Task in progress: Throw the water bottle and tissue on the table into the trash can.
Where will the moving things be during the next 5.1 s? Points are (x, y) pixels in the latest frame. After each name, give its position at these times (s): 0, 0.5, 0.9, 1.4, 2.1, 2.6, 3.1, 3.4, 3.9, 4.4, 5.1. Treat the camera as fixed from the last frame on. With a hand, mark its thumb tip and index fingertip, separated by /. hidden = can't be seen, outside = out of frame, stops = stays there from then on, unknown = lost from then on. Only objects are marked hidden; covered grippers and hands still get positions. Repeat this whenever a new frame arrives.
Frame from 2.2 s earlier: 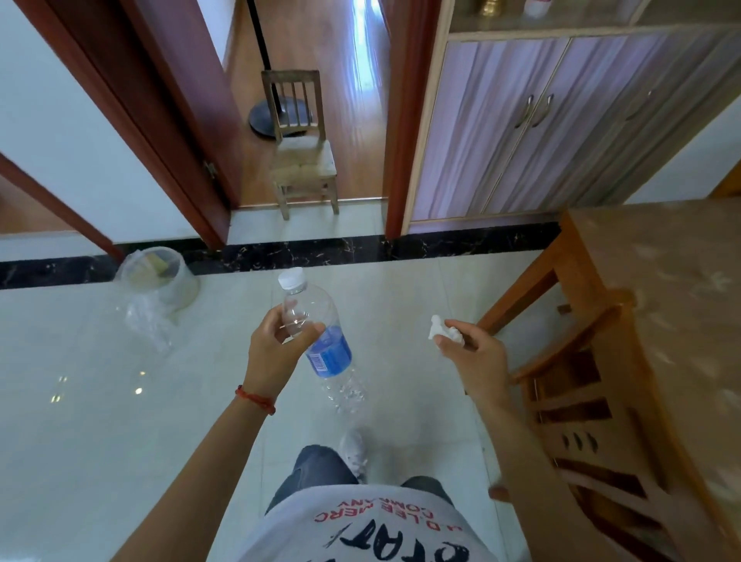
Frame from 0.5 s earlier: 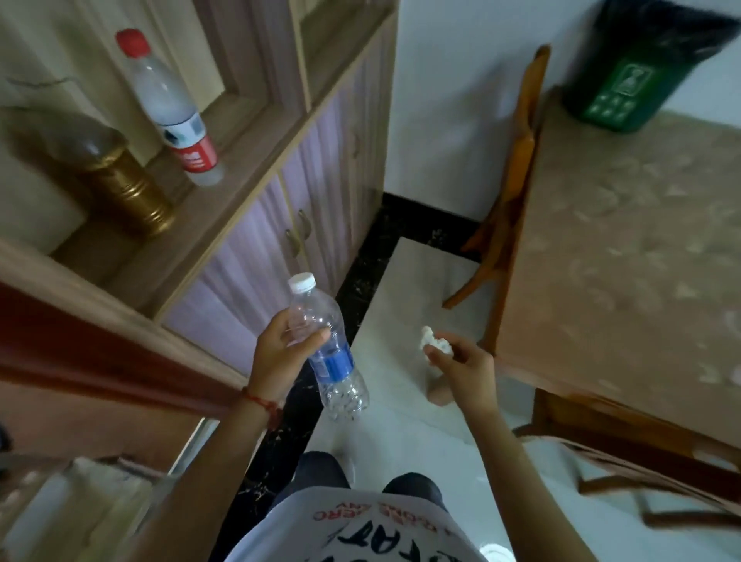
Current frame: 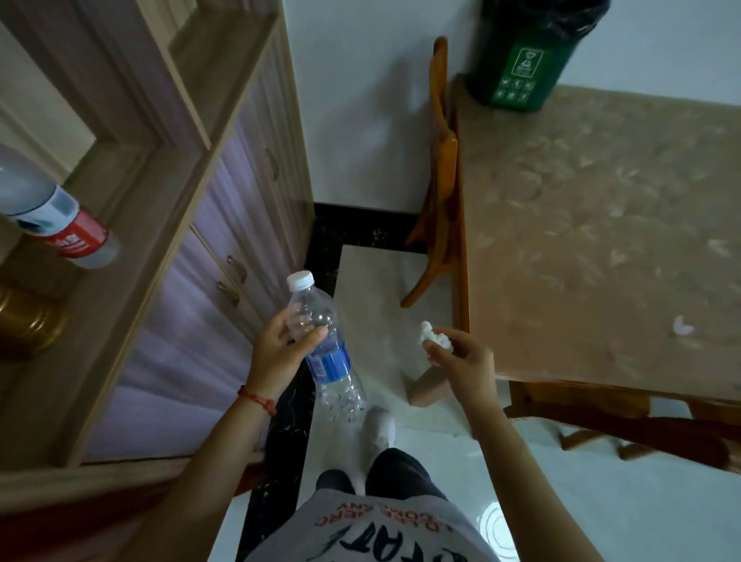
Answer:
clear water bottle with blue label: (325, 349) (336, 223) (338, 175) (332, 113) (358, 59) (402, 42) (433, 24) (442, 24) (446, 26) (450, 24) outside
crumpled white tissue: (434, 337) (419, 202) (404, 151) (386, 95) (410, 39) (456, 27) (476, 29) (482, 23) outside hidden hidden
left hand: (327, 331)/(317, 311) (345, 195)/(333, 186) (338, 148)/(334, 134) (333, 82)/(329, 72) (363, 20)/(358, 29) (410, 7)/(411, 2) outside outside outside outside outside
right hand: (425, 340)/(426, 334) (412, 202)/(414, 196) (398, 152)/(402, 147) (381, 95)/(386, 91) (405, 36)/(409, 37) (452, 25)/(456, 25) (472, 27)/(479, 28) (478, 23)/(485, 19) outside outside (477, 66)/(496, 63)

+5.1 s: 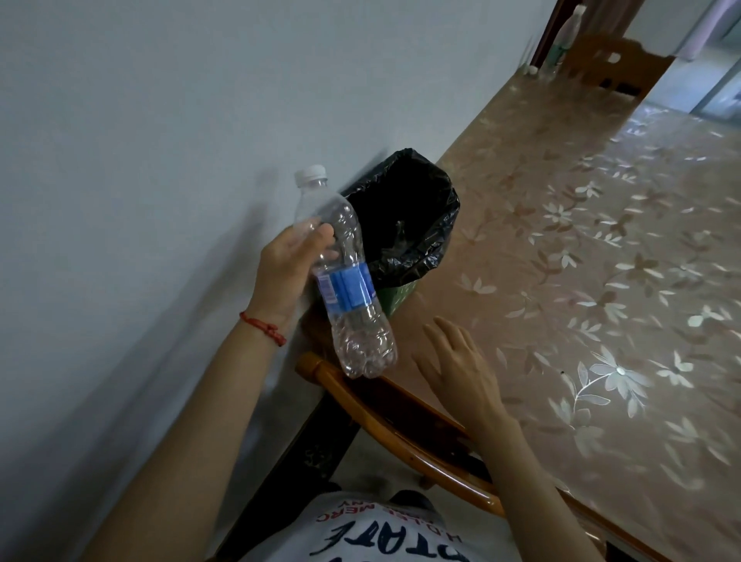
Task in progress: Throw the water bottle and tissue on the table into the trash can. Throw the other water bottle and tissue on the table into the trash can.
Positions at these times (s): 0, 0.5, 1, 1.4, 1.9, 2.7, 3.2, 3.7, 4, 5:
clear water bottle with blue label: (343, 278) (357, 163) (350, 191) (376, 252) (376, 252) (376, 252) hidden hidden hidden hidden
left hand: (336, 230)/(338, 228) (352, 112)/(325, 115) (363, 178)/(324, 157) (353, 214)/(317, 183) (382, 340)/(364, 318) (467, 413)/(463, 376) outside outside outside outside
right hand: (416, 357)/(427, 328) (410, 361)/(419, 332) (408, 357)/(415, 329) (407, 354)/(416, 327) (435, 362)/(446, 334) (542, 493)/(579, 483) outside outside outside unknown

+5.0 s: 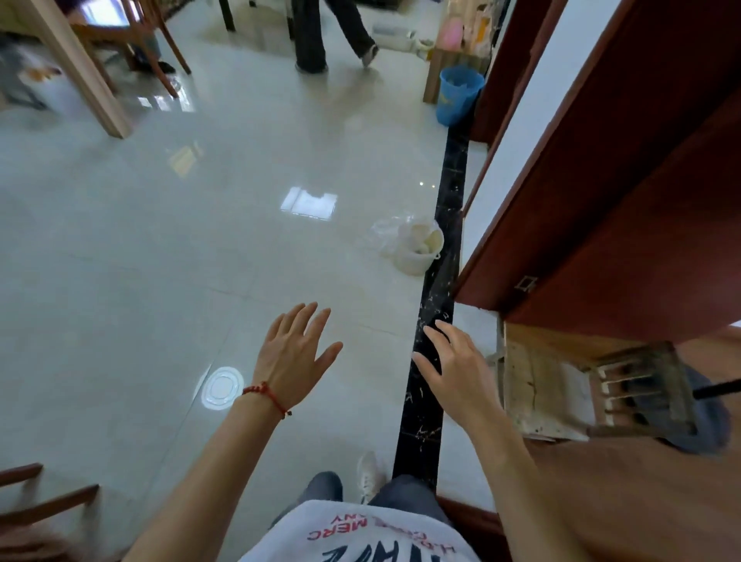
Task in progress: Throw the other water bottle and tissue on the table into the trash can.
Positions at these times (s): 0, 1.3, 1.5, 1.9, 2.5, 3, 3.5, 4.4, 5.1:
left hand: (340, 331)/(320, 323) (148, 163)/(141, 192) (123, 151)/(119, 185) (64, 132)/(63, 169) outside outside outside outside outside
right hand: (416, 351)/(428, 324) (212, 154)/(210, 145) (185, 134)/(179, 125) (130, 118)/(122, 111) outside outside outside outside outside

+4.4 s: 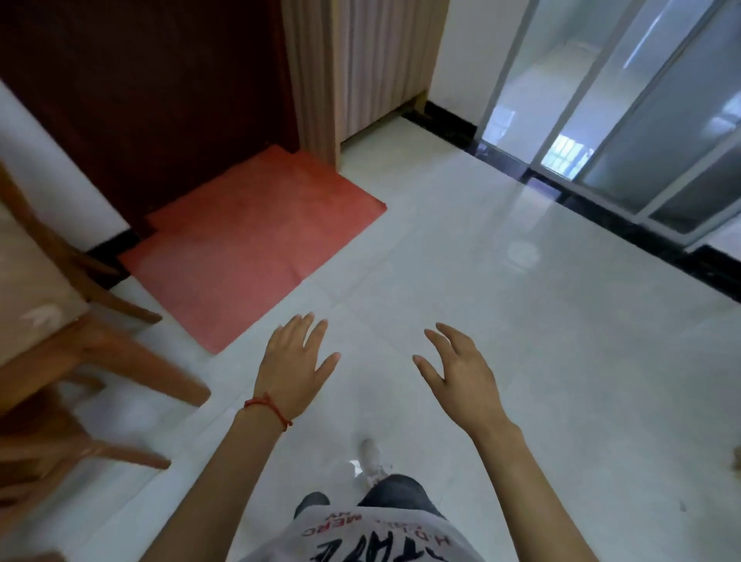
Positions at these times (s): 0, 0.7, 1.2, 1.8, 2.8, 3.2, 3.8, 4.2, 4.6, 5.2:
left hand: (337, 346)/(317, 334) (228, 259)/(212, 280) (142, 158)/(133, 181) (91, 76)/(83, 104) outside outside outside outside outside outside
right hand: (416, 353)/(428, 333) (297, 247)/(296, 229) (203, 154)/(208, 149) (147, 77)/(145, 70) outside/(9, 17) outside outside outside outside outside

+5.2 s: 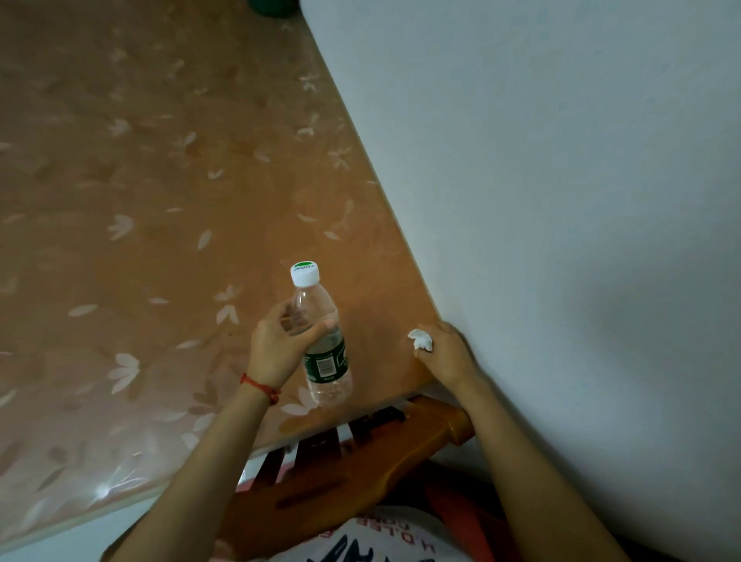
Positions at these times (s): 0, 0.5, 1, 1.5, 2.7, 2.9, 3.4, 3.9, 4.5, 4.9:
clear water bottle with green label: (321, 338) (310, 345) (264, 354) (171, 400) outside outside outside outside outside outside
crumpled white tissue: (420, 340) (410, 330) (360, 316) (293, 332) outside outside outside outside outside outside
left hand: (331, 320)/(309, 300) (318, 327)/(298, 308) (256, 334)/(241, 324) (139, 385)/(111, 388) outside outside outside unknown
right hand: (418, 349)/(414, 331) (406, 332)/(410, 340) (348, 324)/(350, 318) (284, 351)/(282, 348) outside outside outside outside outside outside

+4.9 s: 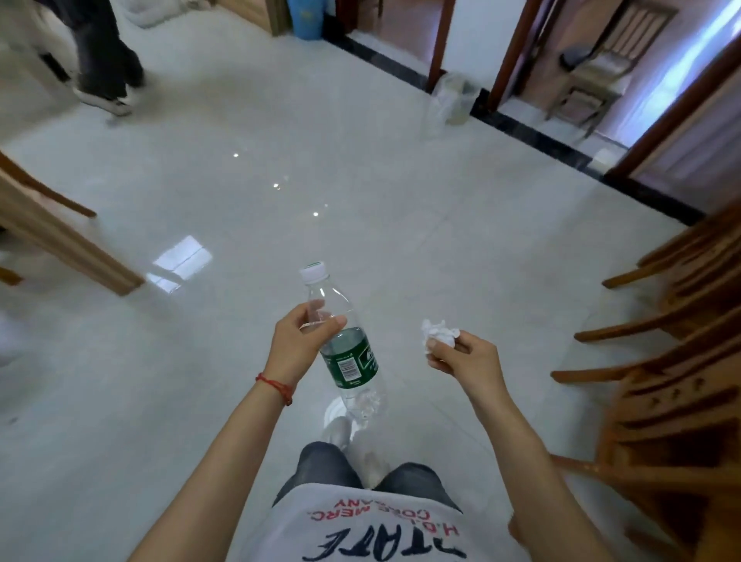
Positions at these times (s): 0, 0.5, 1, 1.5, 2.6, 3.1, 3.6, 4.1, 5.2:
clear water bottle with green label: (344, 345) (396, 276) (492, 209) (555, 131) (678, 29) (721, 6) outside outside outside
crumpled white tissue: (440, 334) (497, 310) (576, 236) (631, 155) outside outside outside outside outside
left hand: (343, 315)/(329, 298) (406, 252)/(403, 239) (502, 187)/(498, 180) (565, 109)/(562, 106) (687, 12)/(683, 11) outside outside outside outside
right hand: (429, 344)/(428, 340) (483, 312)/(483, 309) (562, 237)/(565, 236) (617, 159)/(622, 154) (734, 45)/(740, 41) outside outside outside outside

